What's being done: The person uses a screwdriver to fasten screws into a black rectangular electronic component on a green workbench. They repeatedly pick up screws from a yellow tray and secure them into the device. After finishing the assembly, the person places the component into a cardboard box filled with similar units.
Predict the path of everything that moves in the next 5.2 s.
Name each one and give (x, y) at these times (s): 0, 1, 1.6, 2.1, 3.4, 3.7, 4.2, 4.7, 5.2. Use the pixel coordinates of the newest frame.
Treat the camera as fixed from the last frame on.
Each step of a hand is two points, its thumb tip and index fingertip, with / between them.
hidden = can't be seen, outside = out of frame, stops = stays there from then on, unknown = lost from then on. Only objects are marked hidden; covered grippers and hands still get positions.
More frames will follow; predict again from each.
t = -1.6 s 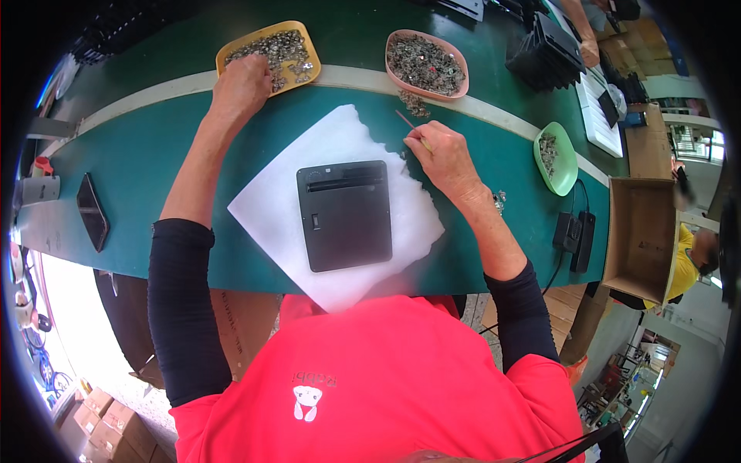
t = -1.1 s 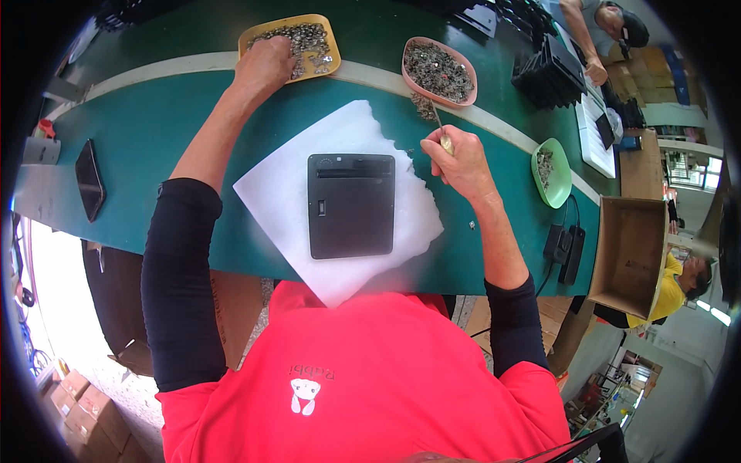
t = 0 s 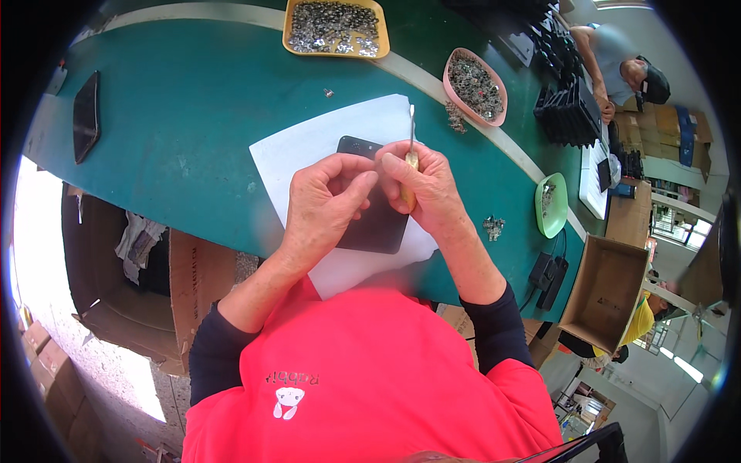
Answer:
black rectangular plastic panel: (370, 208) (370, 208) (376, 196) (377, 196) (377, 197) (369, 198) (367, 196) (341, 202) (340, 202)
yellow-handled screwdriver: (411, 162) (421, 153) (411, 148) (403, 161) (405, 150) (402, 150) (412, 149) (390, 176) (382, 172)
white foam sheet: (345, 191) (345, 191) (345, 191) (345, 191) (345, 191) (345, 191) (345, 191) (331, 193) (330, 189)
left hand: (370, 173)/(373, 172) (373, 170)/(370, 168) (361, 183)/(359, 177) (366, 190)/(363, 181) (361, 188)/(356, 184) (346, 177)/(348, 164) (329, 171)/(328, 164) (318, 163)/(312, 161) (324, 151)/(316, 151)
right hand: (387, 159)/(378, 159) (398, 158)/(394, 158) (393, 160)/(397, 154) (394, 166)/(399, 157) (392, 161)/(397, 153) (388, 161)/(395, 154) (400, 151)/(402, 148) (382, 177)/(390, 177) (379, 178)/(387, 178)

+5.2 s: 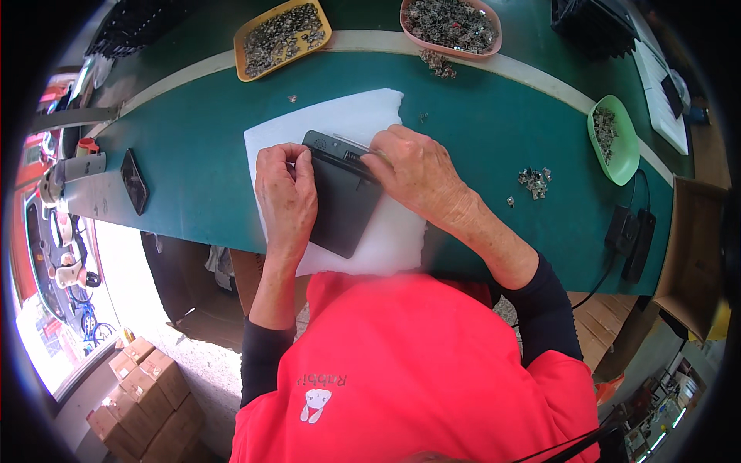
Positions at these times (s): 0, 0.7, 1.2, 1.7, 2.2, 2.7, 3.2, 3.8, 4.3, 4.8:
black rectangular plastic panel: (338, 193) (342, 194) (343, 194) (352, 197) (345, 191) (345, 187) (346, 185) (332, 181) stops
yellow-handled screwdriver: (373, 152) (369, 151) (375, 160) (373, 160) (363, 154) (368, 152) (362, 148) hidden hidden (326, 142)
left hand: (306, 152)/(301, 153) (310, 159)/(305, 151) (325, 172)/(318, 145) (344, 174)/(346, 154) (341, 169)/(344, 149) (343, 168)/(336, 147) (346, 171)/(340, 148) (349, 178)/(341, 153) (342, 168)/(333, 143) (333, 177)/(292, 146)
right hand: (370, 159)/(382, 156) (367, 159)/(380, 156) (396, 170)/(389, 158) (395, 184)/(393, 173) (380, 177)/(379, 170) (396, 169)/(385, 156) (389, 168)/(374, 147) (377, 182)/(373, 175) (362, 149)/(353, 140) (356, 157)/(333, 134)

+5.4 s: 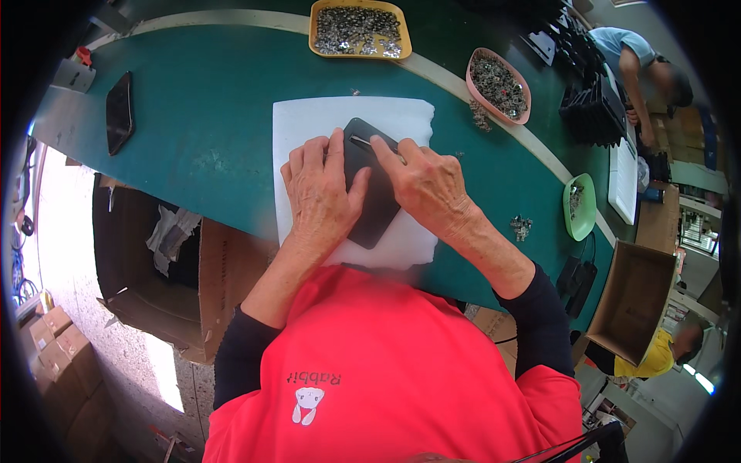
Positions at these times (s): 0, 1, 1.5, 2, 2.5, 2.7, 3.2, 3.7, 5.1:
black rectangular plastic panel: (366, 183) (358, 173) (332, 159) (327, 156) (326, 155) (325, 155) (329, 157) (330, 153) (332, 160)
yellow-handled screwdriver: (372, 145) (417, 145) (405, 170) (390, 174) (383, 177) (381, 178) (387, 179) (425, 167) (365, 81)
left hand: (359, 173)/(339, 130) (349, 136)/(344, 119) (364, 200)/(368, 172) (365, 189)/(356, 163) (362, 193)/(357, 171) (364, 193)/(359, 174) (365, 190)/(353, 163) (363, 193)/(351, 167) (375, 192)/(379, 146)
right hand: (395, 167)/(380, 139) (420, 148)/(414, 137) (412, 176)/(407, 177) (393, 178)/(403, 181) (391, 182)/(397, 182) (396, 185)/(398, 183) (399, 182)/(402, 185) (414, 176)/(410, 165) (350, 96)/(364, 97)

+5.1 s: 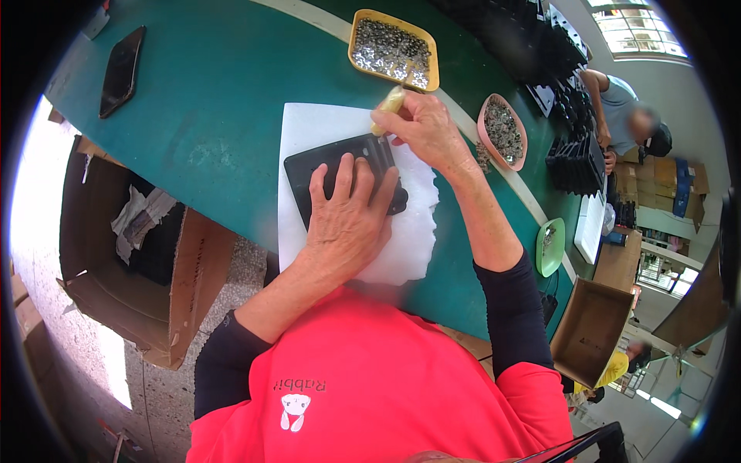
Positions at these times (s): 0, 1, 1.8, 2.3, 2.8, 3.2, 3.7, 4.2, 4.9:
black rectangular plastic panel: (342, 176) (356, 171) (538, 117) (584, 62) (544, 21) hidden hidden hidden hidden
yellow-handled screwdriver: (391, 104) (457, 207) (540, 212) hidden hidden hidden (488, 215) (476, 223) (479, 216)
white foam sheet: (357, 193) (357, 193) (357, 193) (357, 193) (357, 193) (357, 193) (357, 193) (357, 193) (394, 221)
left hand: (378, 214)/(392, 172) (395, 187)/(395, 158) (580, 83)/(547, 64) (528, 28)/(505, 20) (212, 154)/(213, 141) (251, 190)/(241, 175) (282, 185)/(276, 164) (330, 179)/(331, 156) (333, 190)/(334, 174)
right hand: (375, 116)/(385, 119) (424, 198)/(416, 195) (527, 177)/(515, 150) (593, 81)/(581, 77) (559, 33)/(554, 32) (593, 67)/(584, 72) (483, 218)/(482, 215) (464, 235)/(470, 223) (467, 222)/(472, 209)

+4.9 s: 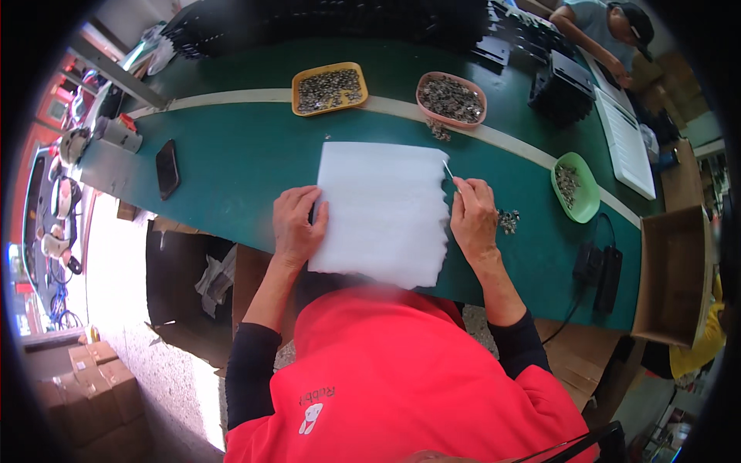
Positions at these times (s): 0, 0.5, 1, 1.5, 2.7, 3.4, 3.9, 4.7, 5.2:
yellow-handled screwdriver: (453, 179) (459, 185) (465, 196) (471, 208) stops
white foam sheet: (380, 213) (379, 213) (374, 212) (380, 198) stops
torn newspaper strip: hidden (224, 279) (224, 279) (224, 279) (224, 279) (224, 279) (222, 289) (297, 288) (287, 274)
crumpled newspaper sheet: hidden hidden hidden hidden (210, 312) (269, 311) (272, 310) (281, 310) (267, 309)
left hand: (323, 204)/(318, 192) (328, 203)/(325, 193) (331, 202)/(327, 192) (328, 208)/(325, 194) (215, 324)/(214, 322) (283, 288)/(281, 287) (277, 287)/(278, 290) (298, 295)/(299, 298) (248, 272)/(241, 275)
right hand: (458, 194)/(456, 179) (466, 197)/(463, 178) (385, 143)/(376, 132) (364, 124)/(361, 123) (180, 179)/(171, 167) (229, 294)/(232, 289) (226, 275)/(210, 266) (304, 281)/(308, 278) (254, 245)/(252, 228)

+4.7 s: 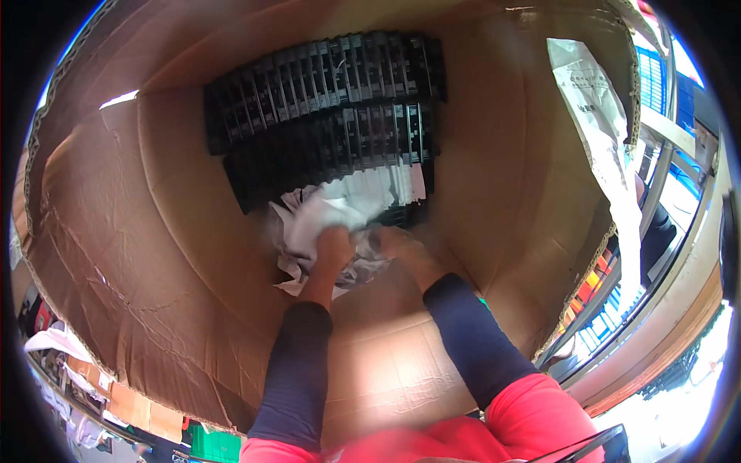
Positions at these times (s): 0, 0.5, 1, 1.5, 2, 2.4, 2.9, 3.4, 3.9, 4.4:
torn newspaper strip: (368, 245) (389, 236) (389, 236) (389, 236) (389, 236) (389, 236) hidden hidden hidden hidden
stack of black plastic panels: (384, 133) (383, 131) (384, 130) (384, 132) (384, 128) (394, 148) (359, 208) hidden (669, 389) (676, 346)
left hand: (350, 237)/(344, 234) (367, 159)/(350, 136) (378, 147)/(347, 135) (379, 144)/(349, 139) (378, 152)/(349, 141) (388, 172)/(359, 157) (347, 268)/(288, 235) unknown
right hand: (377, 239)/(378, 234) (414, 137)/(440, 118) (412, 123)/(419, 122) (403, 135)/(416, 120) (392, 142)/(426, 114) (402, 165)/(438, 140) (380, 246)/(444, 185) outside/(689, 396) (651, 406)/(650, 383) (651, 391)/(646, 355)

